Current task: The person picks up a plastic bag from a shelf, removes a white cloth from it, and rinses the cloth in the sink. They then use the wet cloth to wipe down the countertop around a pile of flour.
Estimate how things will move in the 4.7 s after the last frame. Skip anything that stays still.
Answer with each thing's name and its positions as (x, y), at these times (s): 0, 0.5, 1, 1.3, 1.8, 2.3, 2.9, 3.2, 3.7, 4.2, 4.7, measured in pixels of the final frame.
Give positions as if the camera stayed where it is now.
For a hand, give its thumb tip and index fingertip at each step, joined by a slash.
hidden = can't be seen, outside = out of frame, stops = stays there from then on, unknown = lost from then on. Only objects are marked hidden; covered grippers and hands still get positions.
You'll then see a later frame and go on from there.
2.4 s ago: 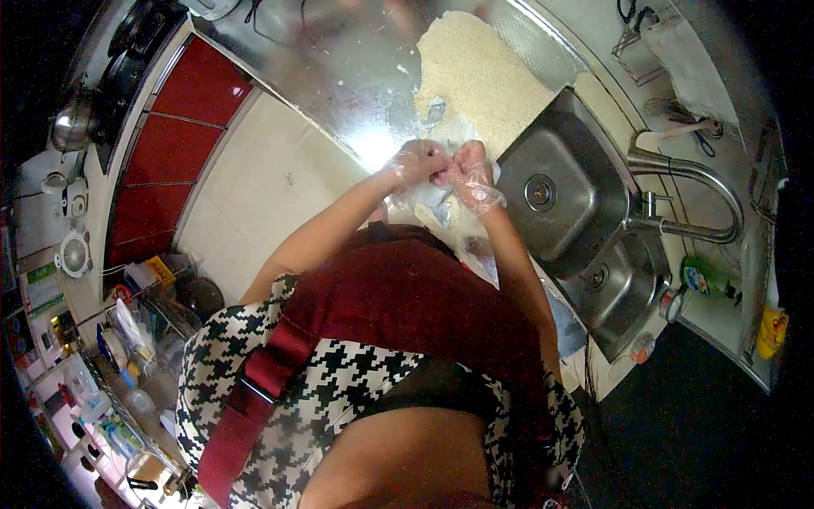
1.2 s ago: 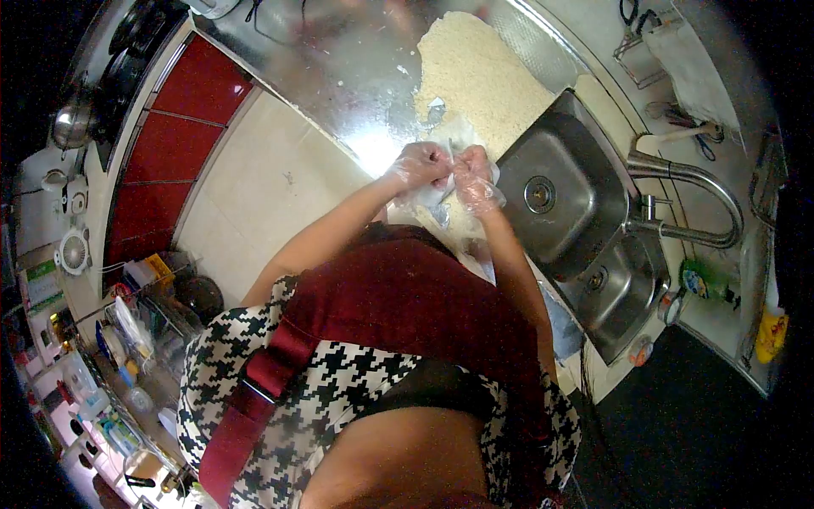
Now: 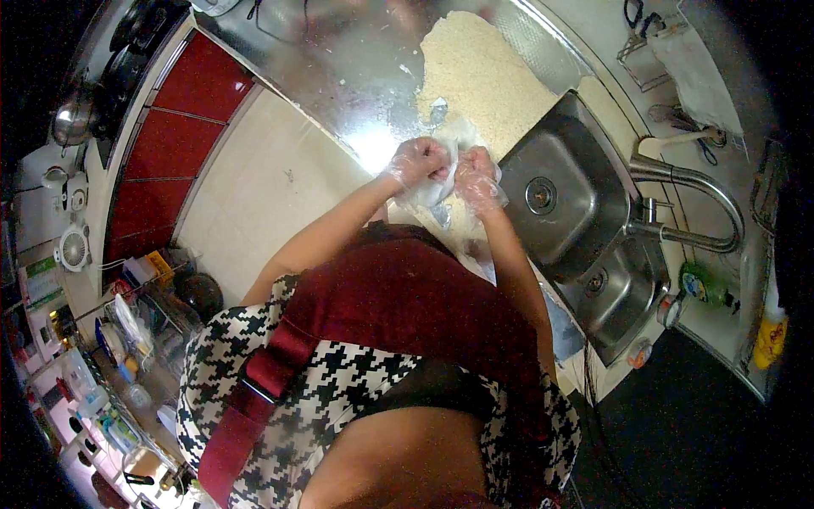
left hand: (447, 160)/(442, 162) (451, 167)/(443, 161) (440, 160)/(436, 160) (445, 170)/(442, 168) (454, 156)/(451, 165) (455, 144)/(453, 151) (434, 137)/(438, 138) (433, 135)/(433, 135) (455, 151)/(449, 149) (436, 154)/(440, 150) (441, 154)/(437, 150)
right hand: (459, 163)/(461, 160) (456, 160)/(465, 157) (455, 166)/(457, 159) (454, 171)/(452, 164) (475, 163)/(471, 157) (464, 157)/(465, 149) (428, 206)/(441, 206) (443, 210)/(455, 203) (439, 175)/(451, 149) (456, 159)/(459, 154) (465, 153)/(466, 148)

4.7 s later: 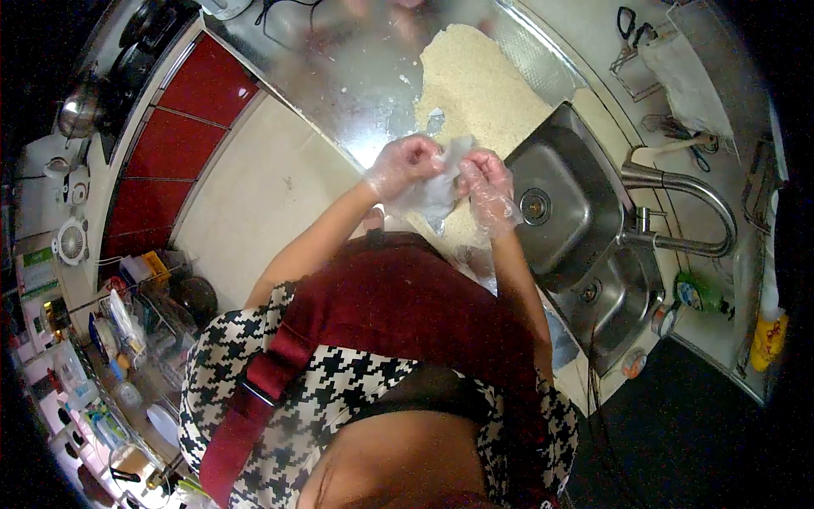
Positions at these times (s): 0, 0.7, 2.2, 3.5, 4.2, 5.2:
white cloth: (444, 179) (447, 187) (443, 190) (452, 185) (455, 191) (485, 147)
left hand: (439, 166)/(435, 162) (441, 177)/(447, 165) (449, 168)/(444, 169) (454, 168)/(452, 165) (455, 168)/(454, 169) (458, 176)/(451, 168)
right hand: (462, 165)/(464, 160) (456, 168)/(455, 169) (459, 161)/(456, 164) (459, 178)/(462, 168) (470, 174)/(470, 169) (523, 125)/(522, 126)

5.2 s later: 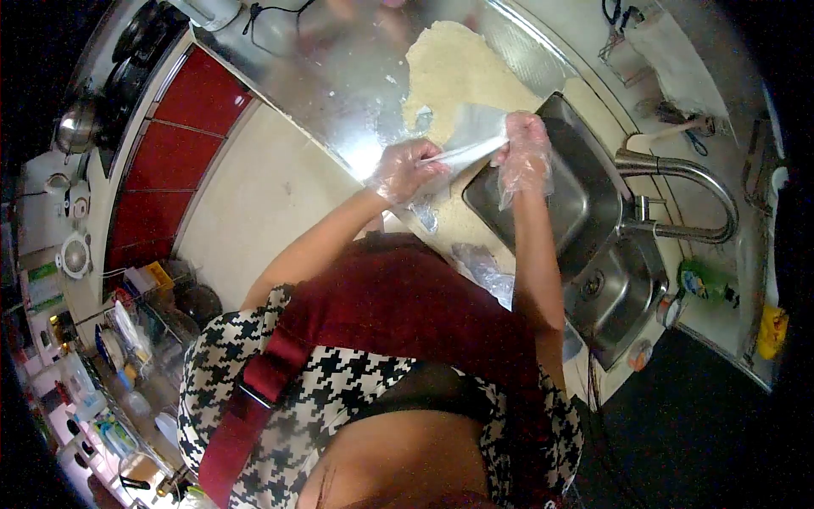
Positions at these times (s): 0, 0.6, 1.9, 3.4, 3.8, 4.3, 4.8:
white cloth: (471, 140) (419, 143) (442, 124) stops
left hand: (446, 171)/(438, 164) (387, 151)/(378, 148) (413, 148)/(404, 161) (424, 162)/(419, 164) (425, 171)/(416, 172) (415, 163)/(413, 167) (424, 157)/(418, 155)
right hand: (508, 116)/(508, 118) (463, 143)/(478, 121) (417, 173)/(422, 159) (428, 168)/(430, 164) (430, 173)/(431, 166) (435, 161)/(439, 152) (431, 156)/(430, 146)

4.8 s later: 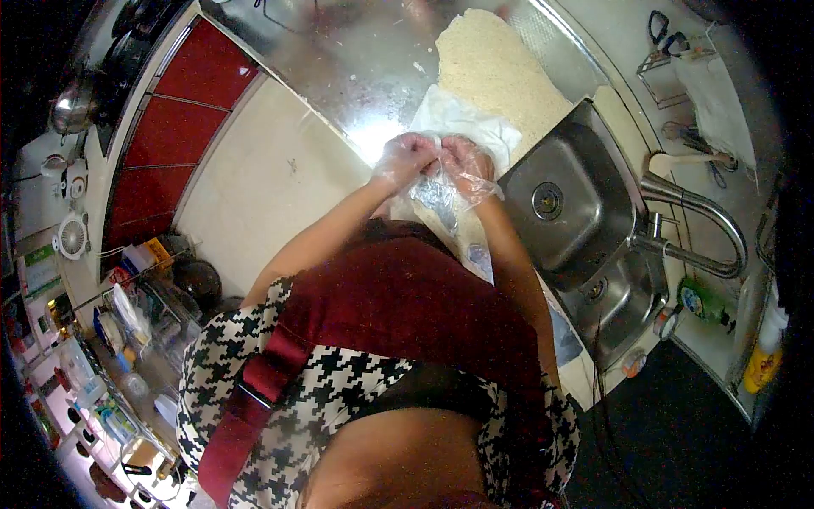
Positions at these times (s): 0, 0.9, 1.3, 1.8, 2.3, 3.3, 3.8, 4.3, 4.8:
right hand: (445, 153)/(444, 143) (442, 150)/(451, 143) (436, 157)/(450, 143) (440, 153)/(445, 143) (443, 152)/(449, 149) (447, 152)/(450, 149) stops

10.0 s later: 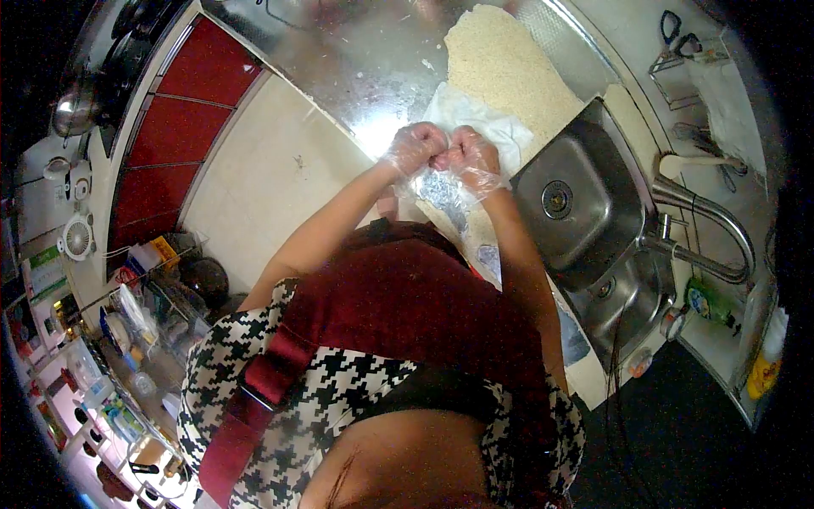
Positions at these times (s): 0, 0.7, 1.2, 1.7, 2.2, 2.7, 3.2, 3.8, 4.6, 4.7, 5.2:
white cloth: (477, 122) (477, 122) (477, 122) (477, 122) (477, 122) (477, 122) (476, 128) (467, 152) stops
left hand: (445, 143)/(442, 146) (445, 148)/(440, 150) (439, 147)/(437, 151) (445, 148)/(441, 152) (443, 145)/(442, 150) (449, 154)/(444, 156) (440, 168)/(436, 165) (446, 153)/(435, 145) (452, 143)/(444, 140) (452, 147)/(444, 143) (454, 159)/(444, 154)
right hand: (451, 146)/(457, 143) (452, 150)/(453, 146) (456, 149)/(454, 147) (452, 150)/(454, 146) (452, 156)/(453, 149) (447, 157)/(455, 153) (459, 136)/(468, 121) (461, 122)/(463, 110) (468, 135)/(468, 136) (469, 136)/(469, 139) (471, 146)/(474, 151)

